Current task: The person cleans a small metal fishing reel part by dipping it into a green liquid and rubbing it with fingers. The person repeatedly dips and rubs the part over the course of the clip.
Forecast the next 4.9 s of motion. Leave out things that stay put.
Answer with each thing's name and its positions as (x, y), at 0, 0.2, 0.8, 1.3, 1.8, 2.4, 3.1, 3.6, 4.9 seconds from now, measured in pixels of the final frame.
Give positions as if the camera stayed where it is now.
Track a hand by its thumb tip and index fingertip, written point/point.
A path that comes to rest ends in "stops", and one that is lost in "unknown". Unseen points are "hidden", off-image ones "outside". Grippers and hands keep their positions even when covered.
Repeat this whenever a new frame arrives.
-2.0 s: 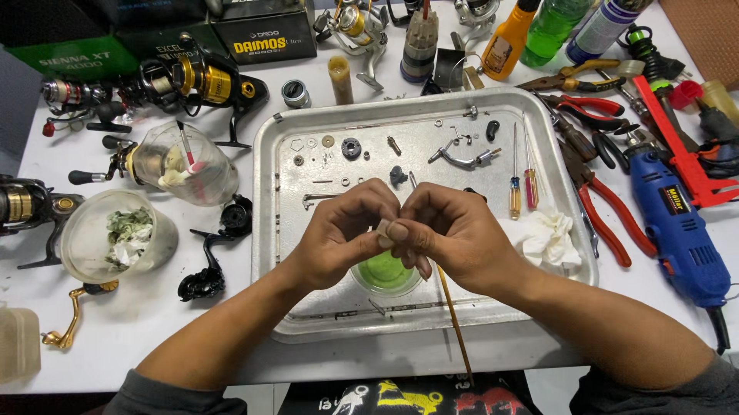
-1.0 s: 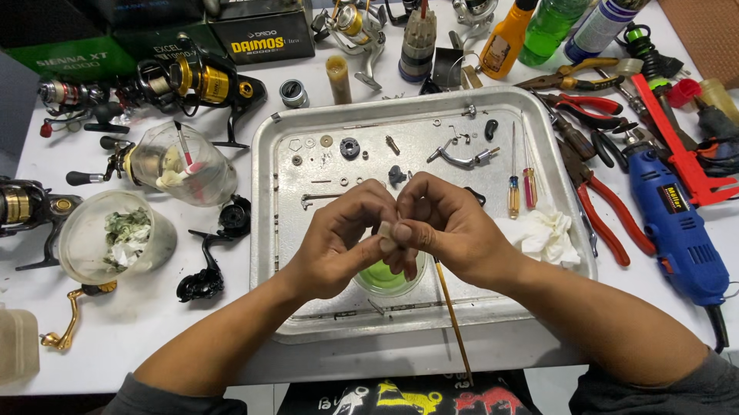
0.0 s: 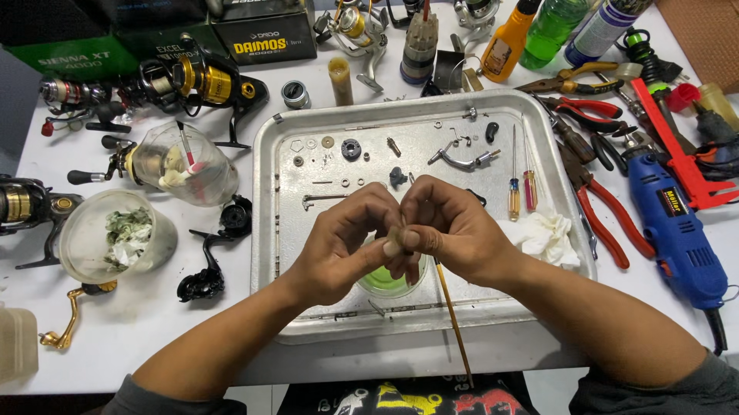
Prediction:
small metal reel part: (398, 236) (395, 234) (402, 229) (397, 224) (395, 223) (375, 214) (390, 218) (397, 232) (400, 241)
left hand: (401, 246)/(404, 239) (391, 240)/(393, 233) (402, 235)/(403, 229) (394, 232)/(398, 226) (395, 230)/(398, 222) (372, 215)/(381, 209) (383, 215)/(385, 210) (400, 235)/(395, 221) (392, 232)/(400, 232)
right hand: (400, 236)/(398, 226) (396, 239)/(397, 230) (401, 227)/(404, 219) (398, 227)/(401, 222) (399, 227)/(399, 218) (406, 232)/(406, 213) (405, 225)/(404, 213) (406, 231)/(398, 232) (407, 242)/(399, 239)

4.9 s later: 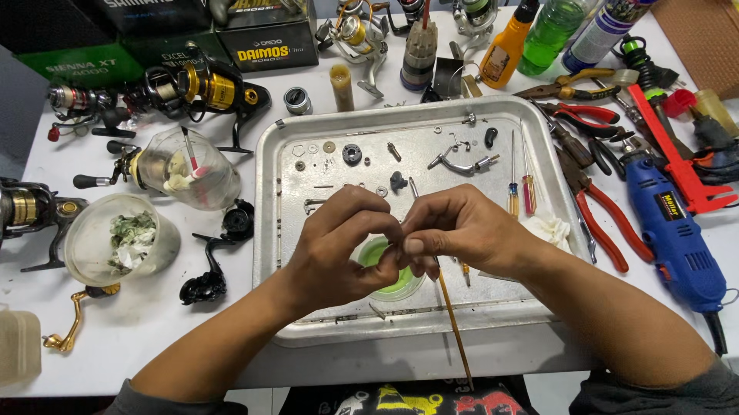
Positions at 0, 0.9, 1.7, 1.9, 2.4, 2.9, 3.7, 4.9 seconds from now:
small metal reel part: (400, 246) (401, 249) (400, 250) (400, 250) (397, 247) (400, 246) (393, 240) (371, 211)
left hand: (392, 236)/(400, 236) (396, 244)/(397, 243) (394, 242)/(400, 241) (396, 247)/(394, 243) (396, 241)/(397, 238) (398, 243)/(396, 239) (396, 237)/(396, 230) (367, 217)/(368, 209)
right hand: (407, 246)/(399, 243) (405, 254)/(400, 251) (405, 254)/(401, 248) (405, 253)/(400, 252) (401, 248)/(398, 246) (406, 250)/(396, 246) (401, 234)/(397, 235) (413, 215)/(397, 212)

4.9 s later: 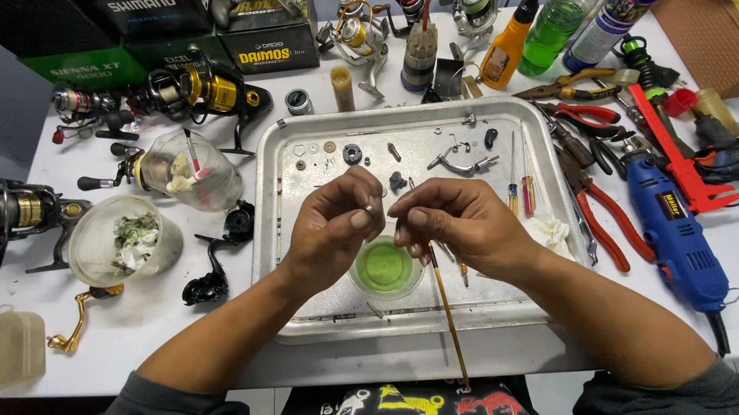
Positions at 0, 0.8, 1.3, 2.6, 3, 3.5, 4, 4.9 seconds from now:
small metal reel part: (371, 211) (392, 235) (394, 245) stops
left hand: (366, 217)/(367, 209) (388, 234)/(386, 227) (394, 234)/(397, 234) (394, 240)/(392, 239) (393, 231)/(394, 234) (397, 235)/(398, 238) (393, 229)/(394, 232) (395, 232)/(393, 234)
right hand: (412, 216)/(396, 213) (402, 230)/(385, 230) (400, 242)/(392, 236) (404, 242)/(395, 241) stops

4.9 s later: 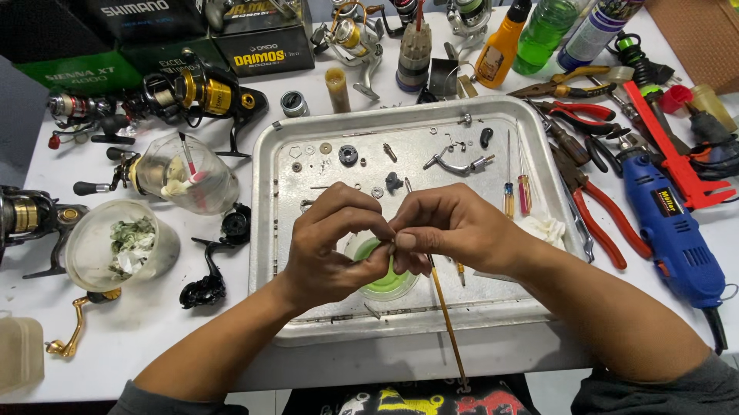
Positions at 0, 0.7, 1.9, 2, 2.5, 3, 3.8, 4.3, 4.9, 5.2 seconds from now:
small metal reel part: (391, 242) (378, 225) (392, 233) (393, 232) (390, 242) (392, 245) (396, 246) (394, 243) (380, 204) (391, 217)
left hand: (391, 231)/(389, 234) (375, 223)/(374, 215) (396, 236)/(397, 231) (396, 235)/(398, 230) (395, 240)/(392, 236) (398, 236)/(396, 237) (396, 244)/(394, 241) (395, 238)/(394, 235) (372, 206)/(382, 203) (382, 211)/(392, 209)
right hand: (395, 241)/(389, 242) (414, 225)/(405, 210) (395, 235)/(390, 232) (396, 234)/(389, 232) (398, 232)/(391, 227) (396, 240)/(389, 231) (399, 243)/(391, 238) (398, 241)/(393, 234) (413, 210)/(394, 202) (408, 226)/(396, 225)

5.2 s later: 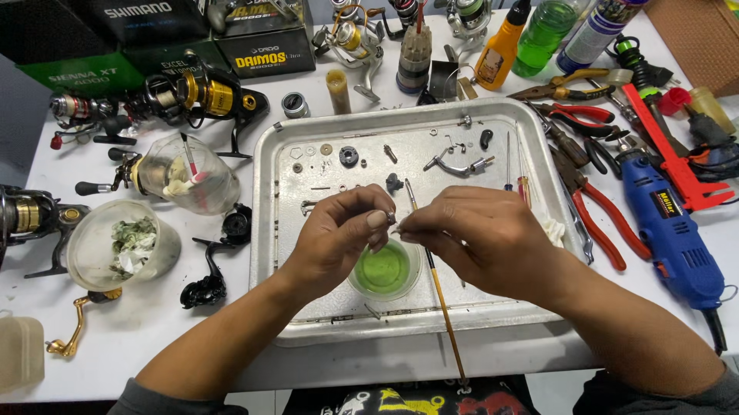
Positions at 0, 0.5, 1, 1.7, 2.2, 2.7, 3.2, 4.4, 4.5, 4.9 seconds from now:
small metal reel part: (390, 219) (404, 253) (411, 261) (409, 255) (401, 240) (405, 238) (408, 241) (401, 226) stops
left hand: (381, 213)/(391, 211) (402, 257)/(399, 255) (409, 263)/(401, 263) (406, 256)/(399, 256) (394, 236)/(399, 238) (396, 234)/(403, 234) (402, 241)/(403, 241) (406, 238)/(400, 215) (403, 237)/(400, 217) (403, 236)/(408, 220)
right hand: (407, 228)/(395, 227) (403, 256)/(406, 255) (405, 269)/(417, 258) (405, 262)/(415, 255) (437, 223)/(429, 218) (407, 248)/(406, 227) (408, 253)/(414, 238) (408, 226)/(405, 232) (407, 228)/(406, 236) (405, 226)/(408, 237)

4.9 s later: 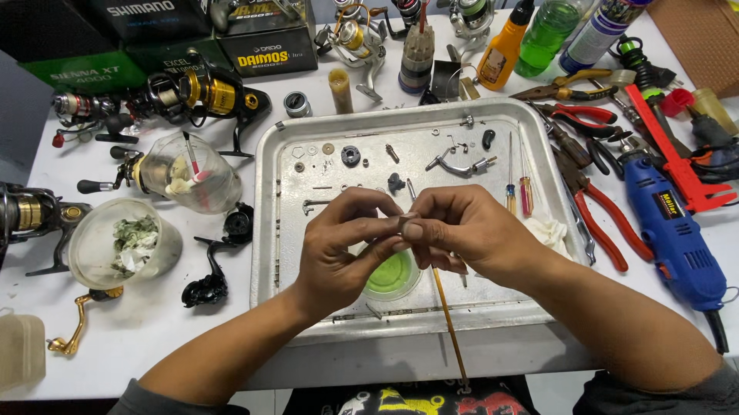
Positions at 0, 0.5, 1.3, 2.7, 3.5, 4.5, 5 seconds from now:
small metal reel part: (404, 225) (408, 217) (409, 212) (404, 215) (412, 209) (411, 209) (414, 202)
left hand: (405, 235)/(410, 220) (406, 232)/(413, 214) (402, 227)/(407, 205) (398, 228)/(403, 205) (412, 249)/(419, 201) (415, 258)/(416, 194) (408, 254)/(413, 191)
right hand: (407, 226)/(410, 237) (409, 226)/(416, 231) (407, 217)/(411, 230) (406, 221)/(421, 212) (410, 212)/(418, 222) (410, 218)/(416, 215) (411, 204)/(414, 218)

